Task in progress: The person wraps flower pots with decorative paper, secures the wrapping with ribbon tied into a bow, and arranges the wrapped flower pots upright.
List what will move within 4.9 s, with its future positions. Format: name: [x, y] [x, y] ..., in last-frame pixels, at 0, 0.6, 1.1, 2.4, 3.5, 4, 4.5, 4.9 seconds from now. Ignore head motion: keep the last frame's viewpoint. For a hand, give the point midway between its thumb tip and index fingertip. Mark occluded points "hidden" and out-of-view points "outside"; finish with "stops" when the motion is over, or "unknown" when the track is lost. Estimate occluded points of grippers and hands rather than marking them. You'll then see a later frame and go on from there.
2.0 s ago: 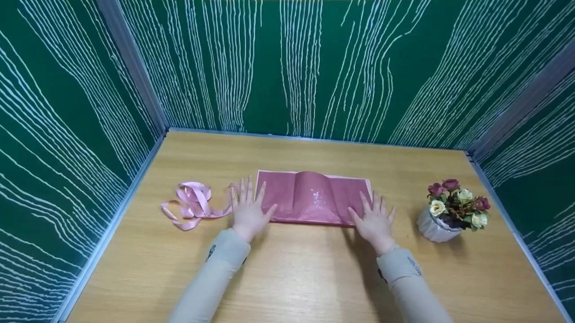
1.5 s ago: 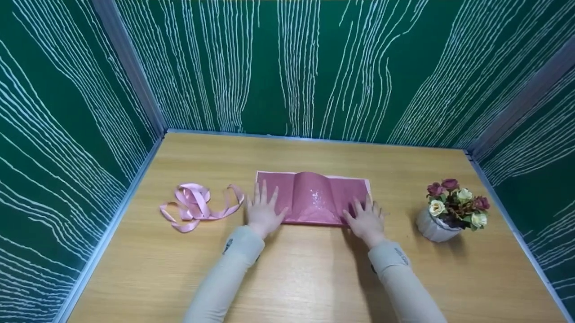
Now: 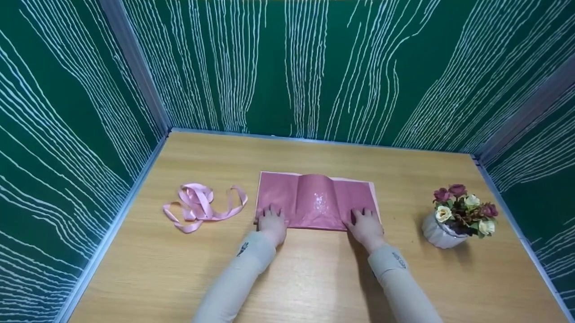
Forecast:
pink wrapping paper: [317, 203] [317, 202] [318, 204] [319, 218] [319, 222] [319, 221] [320, 222] [327, 223]
left hand: [296, 214] [295, 213] [296, 211] [300, 210] [322, 235] stops
right hand: [361, 212] [362, 213] [364, 225] [353, 258] [337, 233] [338, 235] stops

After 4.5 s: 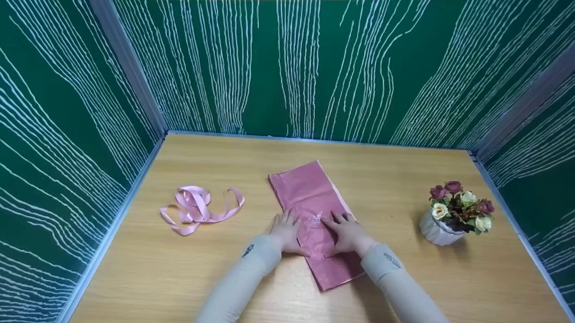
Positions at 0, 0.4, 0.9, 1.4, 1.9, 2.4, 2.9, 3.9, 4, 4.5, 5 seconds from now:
pink wrapping paper: [317, 222] [324, 223] [337, 226] [339, 227] [349, 227] [361, 228] stops
left hand: [317, 233] [317, 231] [321, 232] [325, 245] [337, 250] [351, 252] stops
right hand: [336, 234] [339, 235] [344, 239] [346, 233] [356, 235] [368, 237] [373, 239] [394, 215] stops

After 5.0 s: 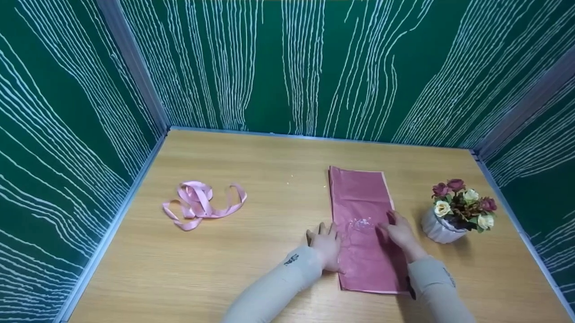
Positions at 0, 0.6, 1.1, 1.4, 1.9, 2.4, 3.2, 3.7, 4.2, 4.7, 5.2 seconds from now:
pink wrapping paper: [366, 227] [366, 226] [367, 227] [366, 227] [365, 227] [364, 225] [350, 226] [345, 228] [338, 227] [332, 226] [331, 226]
right hand: [396, 215] [402, 226] [403, 226] [404, 220] [398, 212] [389, 201] [365, 188] [349, 192] [378, 217] [380, 225] [381, 226]

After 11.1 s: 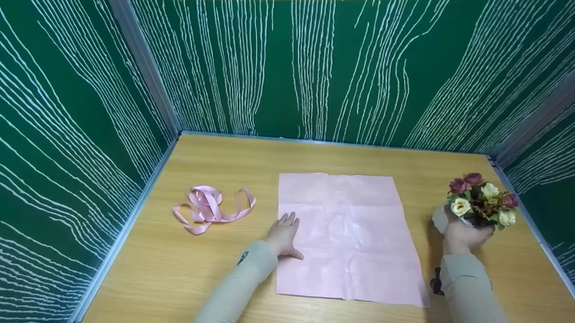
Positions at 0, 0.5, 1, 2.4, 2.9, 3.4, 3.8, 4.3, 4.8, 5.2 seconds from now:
white pot of artificial roses: hidden hidden [401, 194] [351, 212] stops

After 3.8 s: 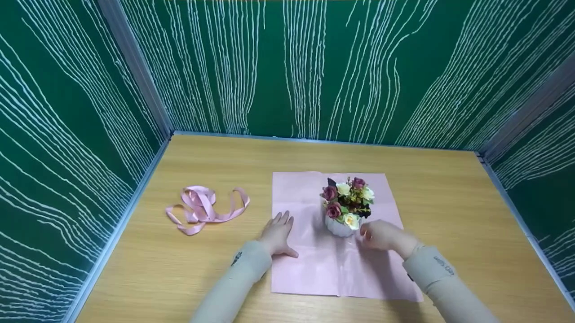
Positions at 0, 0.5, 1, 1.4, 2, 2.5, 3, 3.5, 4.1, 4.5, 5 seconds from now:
white pot of artificial roses: [345, 211] [345, 211] [345, 211] [347, 209] [348, 209] [348, 210] [348, 210] [352, 206] [370, 194] [383, 204] [387, 212]
left hand: [307, 235] [307, 235] [307, 235] [307, 235] [307, 235] [333, 226] [340, 227] [345, 219] [353, 203] [364, 207] [371, 213]
right hand: [374, 239] [345, 243] [330, 234] [336, 220] [342, 210] [340, 213] [343, 210] [348, 205] [371, 189] [387, 202] [390, 212]

